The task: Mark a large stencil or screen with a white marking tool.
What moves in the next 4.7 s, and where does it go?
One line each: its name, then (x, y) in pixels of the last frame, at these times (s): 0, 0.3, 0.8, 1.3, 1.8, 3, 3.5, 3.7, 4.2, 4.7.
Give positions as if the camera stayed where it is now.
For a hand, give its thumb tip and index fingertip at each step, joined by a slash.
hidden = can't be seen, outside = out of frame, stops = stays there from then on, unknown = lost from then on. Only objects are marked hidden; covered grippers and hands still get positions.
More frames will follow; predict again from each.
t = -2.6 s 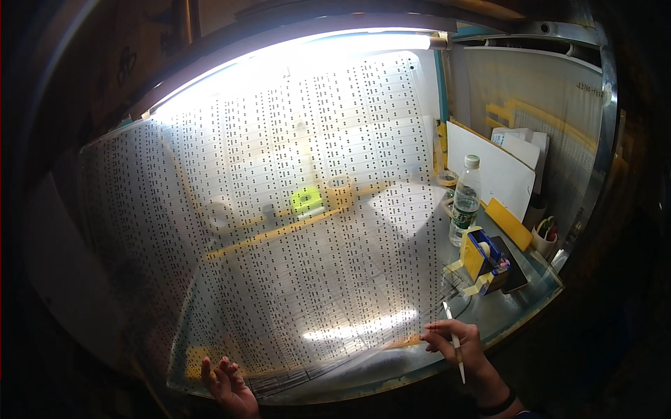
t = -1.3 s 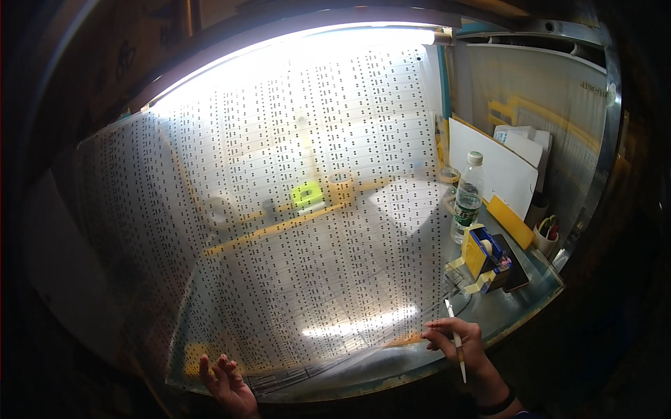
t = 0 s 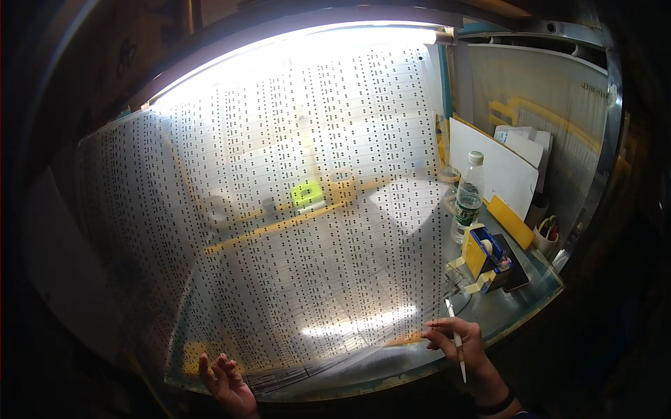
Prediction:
large transparent film with black printed marks: (285, 220) (284, 220) (276, 221) (254, 234) (249, 236) (249, 237) (264, 229) (248, 237) (265, 228) (249, 237)
white pen-like marking tool: (458, 340) (458, 340) (453, 339) (468, 329) stops
left hand: (211, 367)/(200, 354) (211, 367)/(200, 354) (209, 371)/(197, 359) (220, 367)/(212, 353) stops
right hand: (429, 335)/(429, 325) (429, 334)/(429, 325) (426, 333)/(426, 324) (442, 320)/(442, 312) stops

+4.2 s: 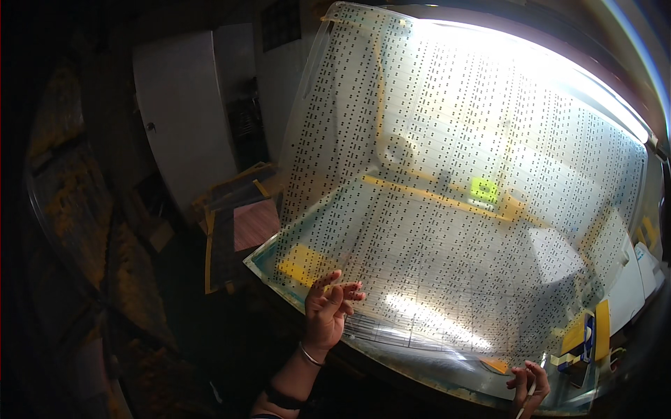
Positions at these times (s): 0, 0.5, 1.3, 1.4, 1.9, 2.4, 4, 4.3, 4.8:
large transparent film with black printed marks: (454, 197) (454, 197) (471, 200) (473, 202) (490, 205) (490, 206) (467, 201) stops

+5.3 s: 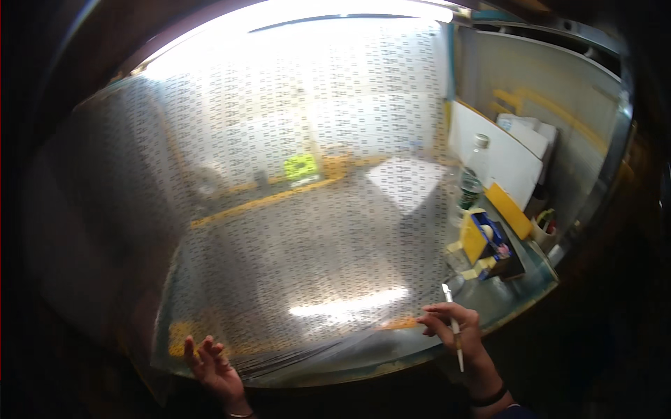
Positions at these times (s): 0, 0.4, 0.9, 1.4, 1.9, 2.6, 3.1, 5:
large transparent film with black printed marks: (279, 193) (291, 189) stops

